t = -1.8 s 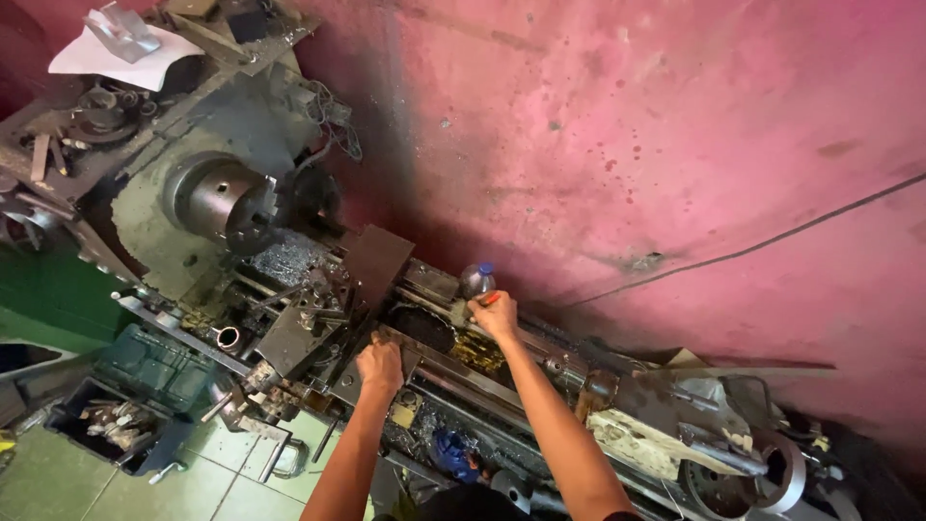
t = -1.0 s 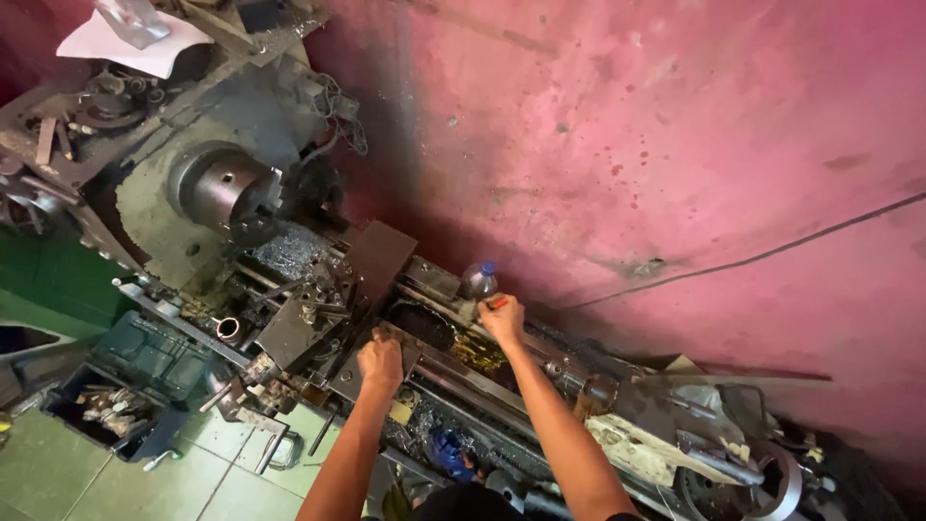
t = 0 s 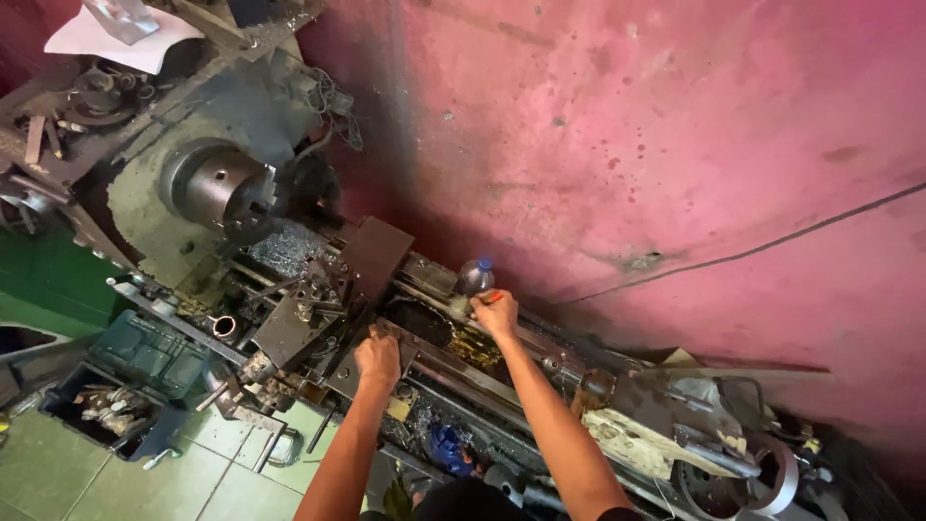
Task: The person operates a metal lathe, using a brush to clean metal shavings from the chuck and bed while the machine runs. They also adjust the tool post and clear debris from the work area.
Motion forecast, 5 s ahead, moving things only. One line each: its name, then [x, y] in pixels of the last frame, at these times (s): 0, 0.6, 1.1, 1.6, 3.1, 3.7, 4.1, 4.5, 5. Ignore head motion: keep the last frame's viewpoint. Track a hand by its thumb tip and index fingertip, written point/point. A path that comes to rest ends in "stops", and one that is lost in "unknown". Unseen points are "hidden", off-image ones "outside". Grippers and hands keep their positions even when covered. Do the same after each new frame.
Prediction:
left hand: [388, 358]/[387, 346] [389, 358]/[388, 348] [398, 377]/[388, 347] [387, 367]/[385, 353] [373, 358]/[373, 352] [373, 357]/[374, 349] [381, 359]/[379, 346] [382, 352]/[381, 346] [432, 383]/[438, 350]

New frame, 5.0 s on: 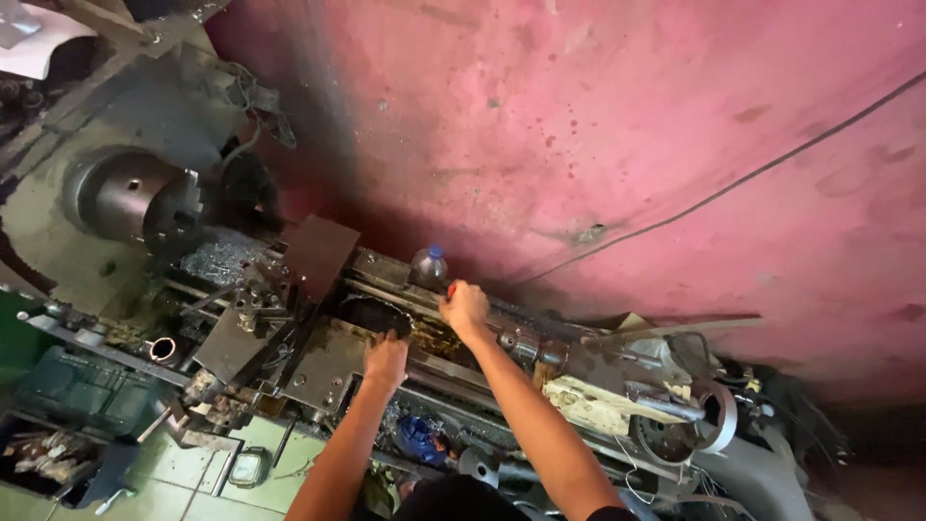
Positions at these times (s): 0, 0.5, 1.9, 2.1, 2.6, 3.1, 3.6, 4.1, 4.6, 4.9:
small brush with orange-red handle: [450, 294] [450, 302] [407, 345] [424, 346] [412, 354] [400, 364] [422, 367] [425, 362] stops
left hand: [404, 377]/[406, 343] [388, 374]/[391, 338] [363, 385]/[351, 363] [363, 383]/[348, 362] [350, 380]/[346, 376] [353, 385]/[348, 357] [354, 386]/[348, 371] [358, 390]/[347, 363] [355, 388]/[349, 365] [351, 385]/[347, 363]
right hand: [443, 296]/[450, 298] [443, 303]/[450, 304] [392, 346]/[396, 342] [411, 351]/[418, 348] [398, 354]/[403, 352] [391, 363]/[397, 359] [415, 368]/[420, 366] [419, 359]/[424, 355] [431, 366]/[435, 363] [425, 362]/[436, 359]

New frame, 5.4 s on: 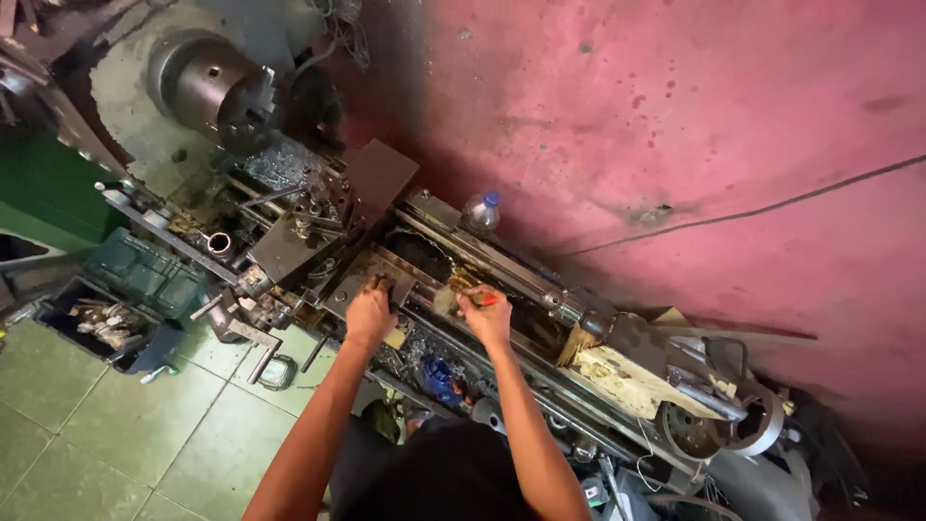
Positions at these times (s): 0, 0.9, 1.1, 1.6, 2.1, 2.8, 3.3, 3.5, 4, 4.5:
small brush with orange-red handle: [466, 300] [479, 306] [467, 306] [474, 302] [466, 304] [456, 287] [445, 282] [444, 273] [413, 280] [400, 264]
left hand: [388, 318]/[384, 295] [391, 316]/[383, 292] [390, 313]/[384, 292] [391, 319]/[389, 292] [393, 314]/[389, 291] [387, 318]/[360, 290] [347, 302]/[341, 292] [346, 305]/[344, 305] [344, 306]/[346, 313] [353, 316]/[344, 299]
right hand: [458, 296]/[465, 295] [475, 305]/[479, 303] [460, 306]/[468, 303] [469, 301]/[470, 298] [463, 300]/[468, 300] [450, 287]/[455, 286] [440, 282]/[445, 278] [435, 273]/[438, 268] [408, 285]/[406, 272] [393, 274]/[400, 268]

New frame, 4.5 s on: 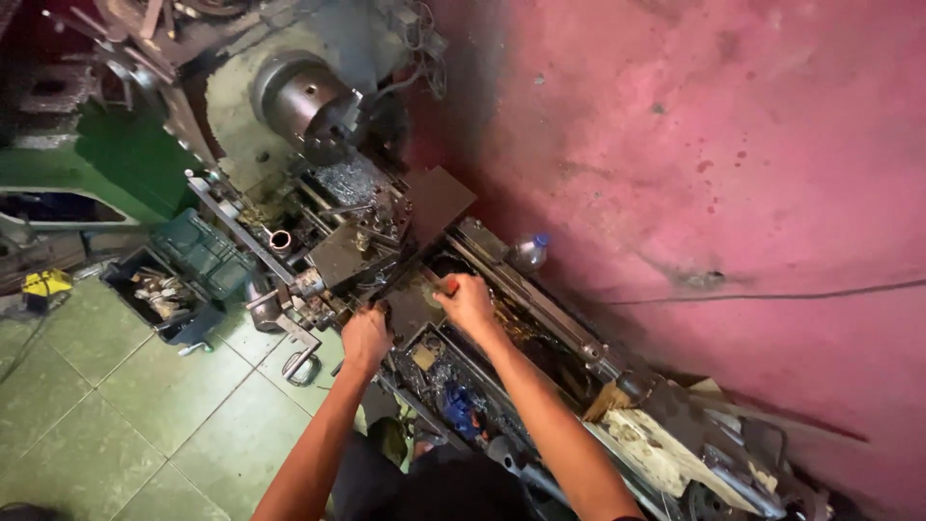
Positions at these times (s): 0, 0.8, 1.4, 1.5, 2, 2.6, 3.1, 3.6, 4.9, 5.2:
small brush with orange-red handle: [441, 288] [384, 297] [391, 287] [398, 283] [391, 286] [398, 278] [396, 290] [385, 297] [382, 302] [390, 296]
left hand: [387, 331]/[381, 312] [372, 210]/[355, 194] stops
right hand: [433, 297]/[441, 292] [374, 302]/[380, 300] [380, 290]/[386, 286] [392, 286]/[399, 282] [381, 292]/[386, 288] [389, 284]/[389, 276] [392, 295]/[392, 283] [379, 307]/[379, 296] [375, 305]/[375, 296] [385, 300]/[386, 293]

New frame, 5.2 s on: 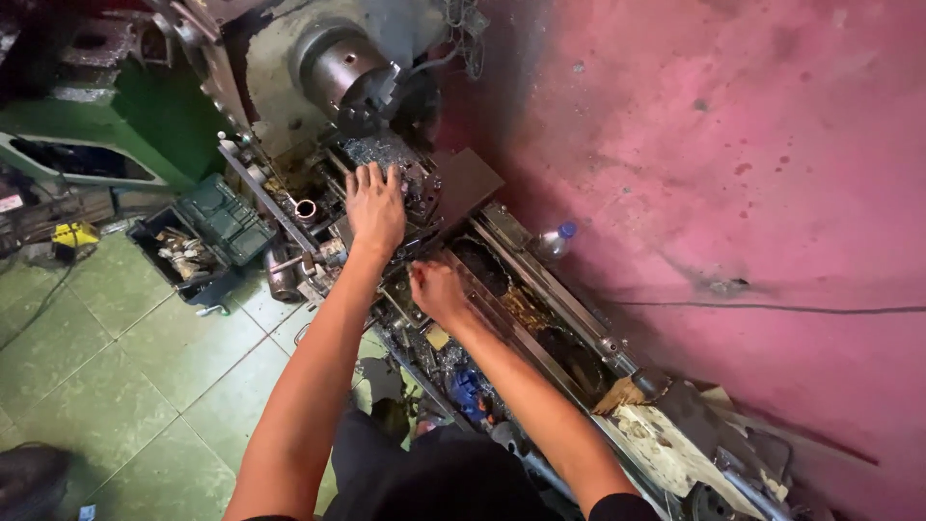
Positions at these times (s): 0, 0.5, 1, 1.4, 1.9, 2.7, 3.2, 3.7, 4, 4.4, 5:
left hand: [405, 186]/[393, 172] [404, 188]/[391, 172] [394, 186]/[392, 172] [386, 187]/[392, 170] [381, 191]/[392, 168] [386, 191]/[394, 172] [390, 189]/[393, 173] [388, 191]/[392, 174] [391, 186]/[392, 171] [390, 189]/[394, 172] [384, 196]/[391, 170]
right hand: [410, 277]/[411, 270] [418, 276]/[420, 269] [410, 278]/[411, 270] [412, 276]/[414, 274] [412, 278]/[416, 276] [412, 278]/[419, 279] [406, 278]/[411, 275] [413, 279]/[422, 288] [411, 277]/[419, 276] stops

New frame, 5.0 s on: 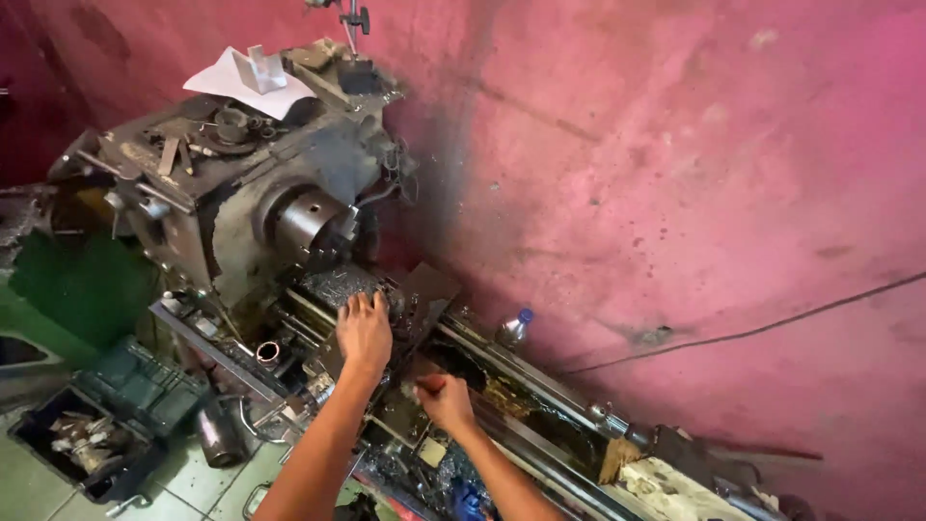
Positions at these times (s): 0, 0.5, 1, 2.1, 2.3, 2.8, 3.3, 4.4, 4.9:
right hand: [415, 387]/[415, 384] [418, 396]/[426, 397] [424, 389]/[430, 394] [422, 377]/[415, 364] [406, 385]/[408, 390] [419, 378]/[411, 370] stops

